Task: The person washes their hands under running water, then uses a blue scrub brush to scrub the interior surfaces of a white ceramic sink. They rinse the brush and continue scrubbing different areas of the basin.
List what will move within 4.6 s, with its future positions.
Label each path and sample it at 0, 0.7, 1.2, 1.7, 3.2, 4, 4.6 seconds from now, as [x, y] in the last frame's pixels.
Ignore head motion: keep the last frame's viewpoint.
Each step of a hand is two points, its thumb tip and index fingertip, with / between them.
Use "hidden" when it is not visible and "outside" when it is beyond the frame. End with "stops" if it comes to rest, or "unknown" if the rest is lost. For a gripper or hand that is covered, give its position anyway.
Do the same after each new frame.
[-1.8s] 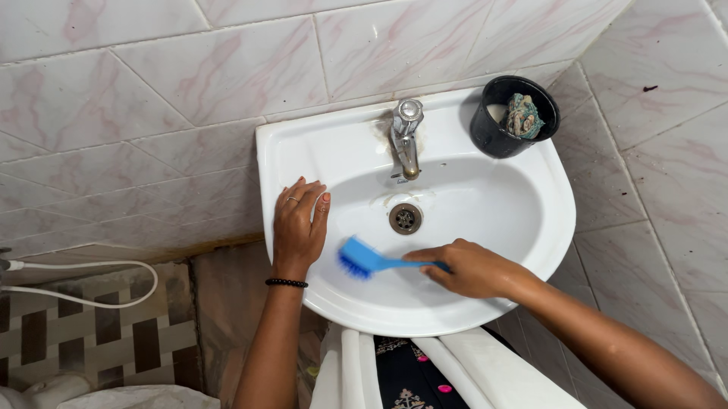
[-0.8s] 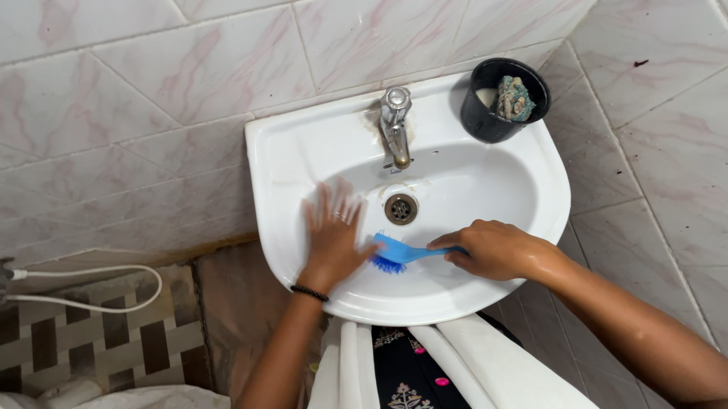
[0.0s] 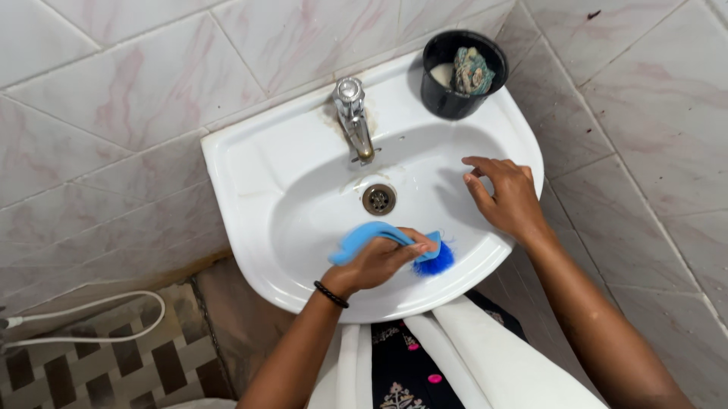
blue scrub brush: [389, 233] [415, 243] [421, 226] [418, 242] [435, 216] [453, 211] [446, 241]
left hand: [424, 252]/[428, 249] [430, 255]/[435, 241] [453, 242]/[456, 246] [433, 257]/[437, 242] [441, 194]/[441, 185] [458, 193]/[458, 177] [463, 232]/[471, 214]
right hand: [465, 179]/[465, 164] [466, 180]/[463, 169] [489, 159]/[482, 156] [492, 158]/[482, 157] [501, 156]/[500, 139] [500, 157]/[498, 142] [497, 156]/[491, 143]

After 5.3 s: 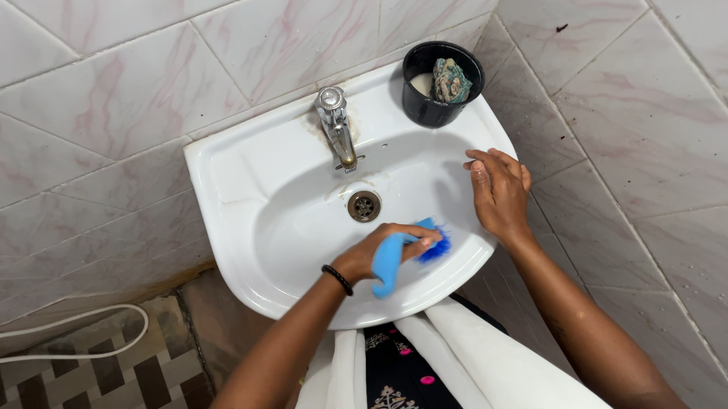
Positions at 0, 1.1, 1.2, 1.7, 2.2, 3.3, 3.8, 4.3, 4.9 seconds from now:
blue scrub brush: [400, 239] [381, 259] [404, 275] [401, 240] [374, 255] [366, 223] [377, 200] [381, 251] [398, 244]
left hand: [426, 247]/[433, 244] [390, 262]/[401, 254] [399, 274]/[409, 266] [392, 253]/[387, 237] [276, 228]/[258, 214] [276, 228]/[265, 218] stops
right hand: [474, 164]/[467, 154] [473, 168]/[467, 159] [472, 168]/[466, 159] [413, 252]/[406, 239] [388, 262]/[374, 250] [394, 227]/[365, 222] [413, 213]/[386, 204] [392, 256]/[374, 244] [401, 251]/[383, 234]

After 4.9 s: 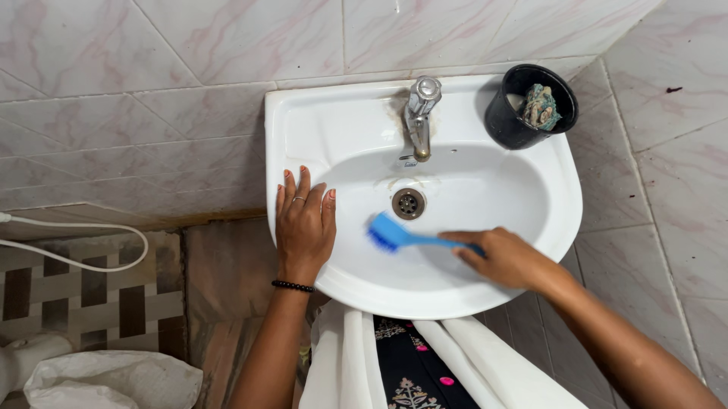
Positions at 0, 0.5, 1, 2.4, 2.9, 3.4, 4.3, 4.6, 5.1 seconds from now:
blue scrub brush: [446, 242] [463, 249] [487, 217] [452, 250] [442, 228] [461, 226] [439, 256] [464, 226] [447, 234]
right hand: [449, 249]/[433, 228] [470, 256]/[455, 238] [491, 234]/[481, 216] [459, 257]/[441, 239] [448, 246]/[436, 229] [464, 240]/[454, 220] [444, 262]/[421, 246] [469, 240]/[458, 221] [454, 251]/[440, 233]

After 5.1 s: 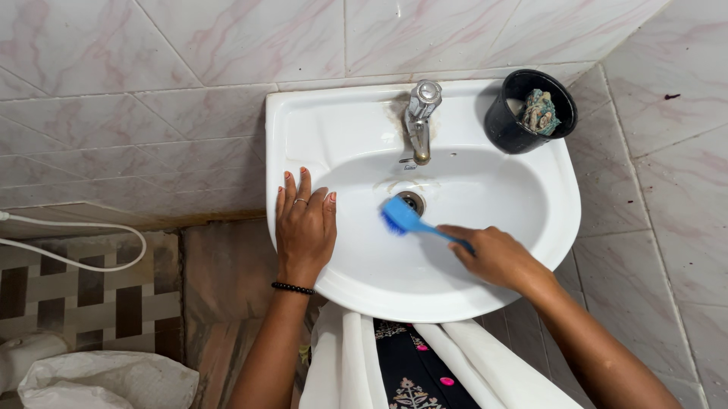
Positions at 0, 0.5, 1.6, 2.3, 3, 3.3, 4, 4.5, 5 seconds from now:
blue scrub brush: [447, 236] [440, 262] [416, 207] [441, 199] [400, 227] [436, 239] [448, 241] [451, 256] [450, 257]
right hand: [453, 253]/[440, 235] [455, 265]/[434, 253] [446, 217]/[407, 206] [469, 211]/[432, 196] [405, 237]/[394, 218] [434, 246]/[418, 232] [451, 257]/[437, 246] [454, 265]/[431, 250] [455, 266]/[430, 252]

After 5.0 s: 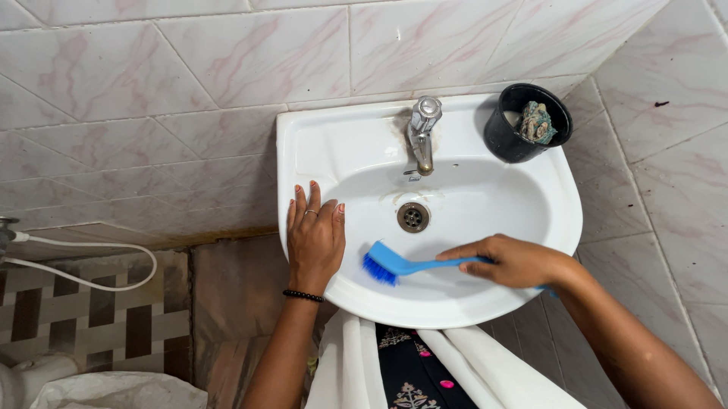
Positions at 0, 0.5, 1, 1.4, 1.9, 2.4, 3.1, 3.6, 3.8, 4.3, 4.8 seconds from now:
blue scrub brush: [455, 262] [437, 232] [420, 228] [490, 220] [468, 234] [489, 246] [454, 266] [459, 245] [451, 234] [471, 228] [487, 254]
left hand: [342, 208]/[335, 203] [340, 207]/[334, 202] [340, 205]/[335, 203] [340, 207]/[335, 204] [341, 209]/[334, 206] [340, 208]/[334, 204] [403, 249]/[384, 222] [471, 250]/[474, 261] [451, 254]/[443, 259] [478, 253]/[462, 264] [492, 258]/[482, 259]
right hand: [460, 272]/[435, 258] [444, 247]/[431, 229] [437, 240]/[406, 224] [489, 233]/[470, 216] [473, 245]/[456, 230] [495, 259]/[477, 247] [456, 282]/[434, 263] [501, 225]/[501, 202] [505, 224]/[506, 205] [511, 218]/[512, 203] [518, 215]/[516, 204]

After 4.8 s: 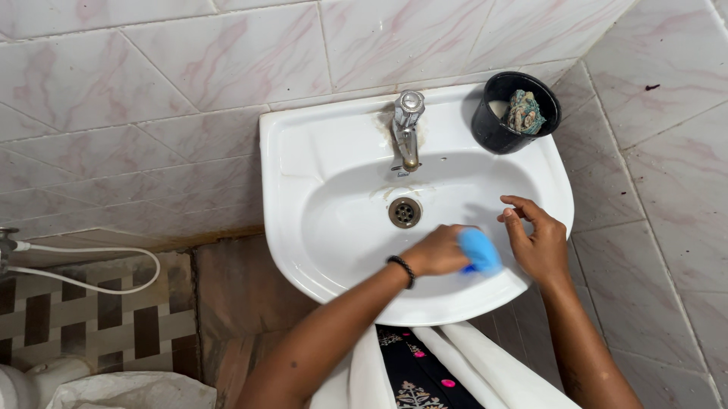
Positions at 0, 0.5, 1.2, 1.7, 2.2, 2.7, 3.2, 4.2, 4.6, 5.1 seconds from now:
blue scrub brush: [477, 250] [474, 243] [477, 244] [472, 245] [489, 259] [479, 246] [508, 227] [428, 219] [438, 213] [453, 213]
left hand: [481, 254]/[472, 255] [500, 245]/[495, 249] [493, 227]/[493, 235] [489, 216]/[499, 216] [504, 245]/[512, 228] [479, 239]/[470, 214] [402, 224]/[395, 207] [317, 210]/[299, 191] stops
right hand: [505, 209]/[504, 198] [513, 207]/[507, 199] [521, 206]/[514, 198] [525, 206]/[516, 199] [529, 205]/[518, 199] [480, 271]/[473, 240] [516, 262]/[523, 227] [474, 237]/[436, 221] [482, 227]/[445, 215] [494, 235]/[462, 217]

